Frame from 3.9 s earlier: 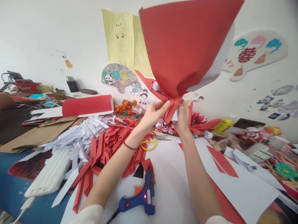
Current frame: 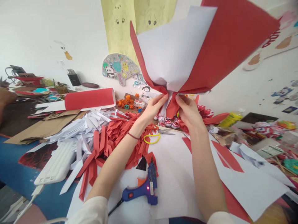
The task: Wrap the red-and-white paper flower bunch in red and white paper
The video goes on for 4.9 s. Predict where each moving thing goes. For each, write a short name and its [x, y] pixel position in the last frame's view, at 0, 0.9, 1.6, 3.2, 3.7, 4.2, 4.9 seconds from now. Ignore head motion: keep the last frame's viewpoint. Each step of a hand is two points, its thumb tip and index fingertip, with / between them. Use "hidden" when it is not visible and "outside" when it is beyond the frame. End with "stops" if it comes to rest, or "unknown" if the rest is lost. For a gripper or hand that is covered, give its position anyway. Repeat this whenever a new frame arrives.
red-and-white wrapped paper bouquet: [186, 59] [188, 65] [184, 61] [179, 67] [182, 65] [211, 62] [215, 54]
left hand: [169, 95]/[169, 102] [171, 95]/[170, 99] [176, 96]/[169, 106] [176, 100]/[158, 109] [176, 100]/[160, 111] [169, 94]/[169, 103] [168, 100]/[166, 110]
right hand: [177, 96]/[175, 96] [172, 97]/[174, 99] [177, 97]/[182, 98] [174, 100]/[173, 104] [174, 99]/[173, 104] [189, 100]/[177, 104] [186, 101]/[177, 105]

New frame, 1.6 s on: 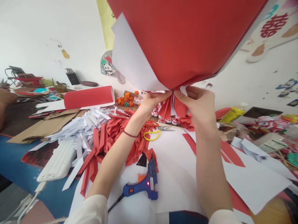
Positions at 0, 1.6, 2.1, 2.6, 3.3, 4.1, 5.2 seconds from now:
red-and-white wrapped paper bouquet: [182, 53] [177, 59] [181, 57] [211, 54] [215, 43] [206, 31] [191, 32]
left hand: [174, 91]/[168, 101] [174, 94]/[156, 105] [174, 95]/[159, 106] [167, 89]/[167, 98] [166, 95]/[164, 106] [173, 88]/[174, 85] [167, 86]/[171, 82]
right hand: [175, 91]/[181, 92] [173, 95]/[172, 100] [172, 95]/[172, 99] [189, 95]/[176, 99] [186, 96]/[177, 101] [178, 84]/[188, 99] [173, 85]/[187, 101]

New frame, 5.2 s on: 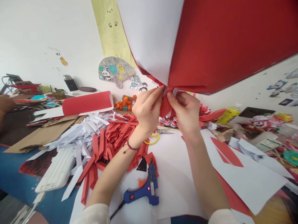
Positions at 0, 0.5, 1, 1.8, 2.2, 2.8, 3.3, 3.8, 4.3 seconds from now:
red-and-white wrapped paper bouquet: [182, 47] [180, 49] [186, 51] [188, 51] [191, 49] [190, 58] [202, 30] [218, 27] [204, 36]
left hand: [162, 94]/[167, 89] [162, 95]/[166, 90] [165, 96]/[168, 89] [174, 97]/[171, 89] [168, 96]/[173, 87] [164, 100]/[167, 93] [168, 97]/[174, 86] [171, 97]/[179, 84] [169, 99]/[177, 86]
right hand: [168, 93]/[183, 107] [167, 93]/[183, 107] [168, 94]/[184, 107] [172, 94]/[188, 108] [174, 93]/[187, 107] [169, 98]/[181, 107] [177, 93]/[190, 107] [184, 92]/[196, 106] [182, 93]/[195, 107]

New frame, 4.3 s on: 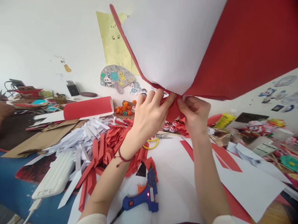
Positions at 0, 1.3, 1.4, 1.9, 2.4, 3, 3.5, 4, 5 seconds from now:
red-and-white wrapped paper bouquet: [196, 53] [196, 58] [193, 61] [182, 104] [183, 115] [167, 132] [172, 121] [164, 130] [165, 124]
blue hot glue gun: [147, 194] [147, 194] [151, 192] [150, 201] [154, 201] [152, 200] [151, 205] [147, 197] [144, 191]
left hand: [167, 105]/[175, 93] [151, 167]/[144, 177] [144, 196]/[143, 187] [138, 206]/[145, 190] [144, 209]/[150, 193] [143, 207]/[148, 190] [140, 215]/[145, 194] [139, 210]/[142, 190] [137, 208]/[139, 186]
right hand: [179, 99]/[191, 112] [178, 100]/[192, 113] [178, 102]/[193, 113] [168, 131]/[181, 139] [166, 139]/[176, 150] [158, 151]/[161, 156] [161, 146]/[170, 155] [156, 151]/[161, 161] [153, 157]/[155, 160]

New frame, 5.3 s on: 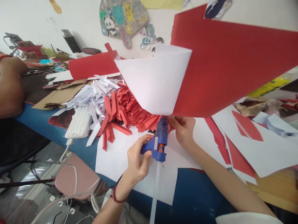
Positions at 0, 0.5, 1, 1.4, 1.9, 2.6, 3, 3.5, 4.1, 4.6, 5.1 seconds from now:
red-and-white wrapped paper bouquet: [189, 78] [187, 76] [189, 73] [188, 74] [186, 76] [189, 73] [195, 69] [214, 60] [238, 55] [239, 55] [230, 51]
blue hot glue gun: [158, 142] [156, 140] [155, 141] [157, 143] [157, 143] [159, 145] [157, 149] [145, 153] [163, 142] [157, 140] [159, 141]
left hand: [151, 151]/[152, 138] [149, 149]/[150, 138] [147, 148]/[148, 139] [148, 150]/[150, 141] [149, 150]/[151, 141] [151, 154]/[152, 143] [148, 158]/[150, 145] [135, 163]/[139, 148] [156, 149]/[158, 140] [153, 145]/[153, 138] [154, 145]/[151, 133]
right hand: [168, 116]/[168, 116] [169, 116]/[168, 115] [169, 116]/[169, 115] [168, 116]/[168, 115] [168, 116]/[170, 116] [168, 117]/[170, 116] [170, 116]/[171, 118] [186, 104]/[196, 118] [195, 100]/[204, 116] [195, 101]/[205, 116] [192, 102]/[198, 115]

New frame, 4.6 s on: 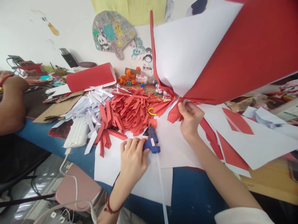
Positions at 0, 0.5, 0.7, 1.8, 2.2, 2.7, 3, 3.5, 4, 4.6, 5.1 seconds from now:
red-and-white wrapped paper bouquet: [207, 62] [199, 60] [194, 61] outside outside outside outside outside outside outside [182, 9]
left hand: [147, 147]/[147, 140] [148, 147]/[144, 136] [154, 121]/[155, 121] [173, 50]/[168, 54] [174, 50]/[169, 53] unknown
right hand: [179, 103]/[191, 115] [176, 105]/[184, 115] [174, 106]/[182, 116] [176, 53]/[184, 65] [176, 51]/[192, 68] [174, 53]/[186, 70] [174, 53]/[187, 69] [173, 54]/[188, 69] [172, 54]/[190, 68] [171, 55]/[188, 69] [165, 62]/[181, 73]

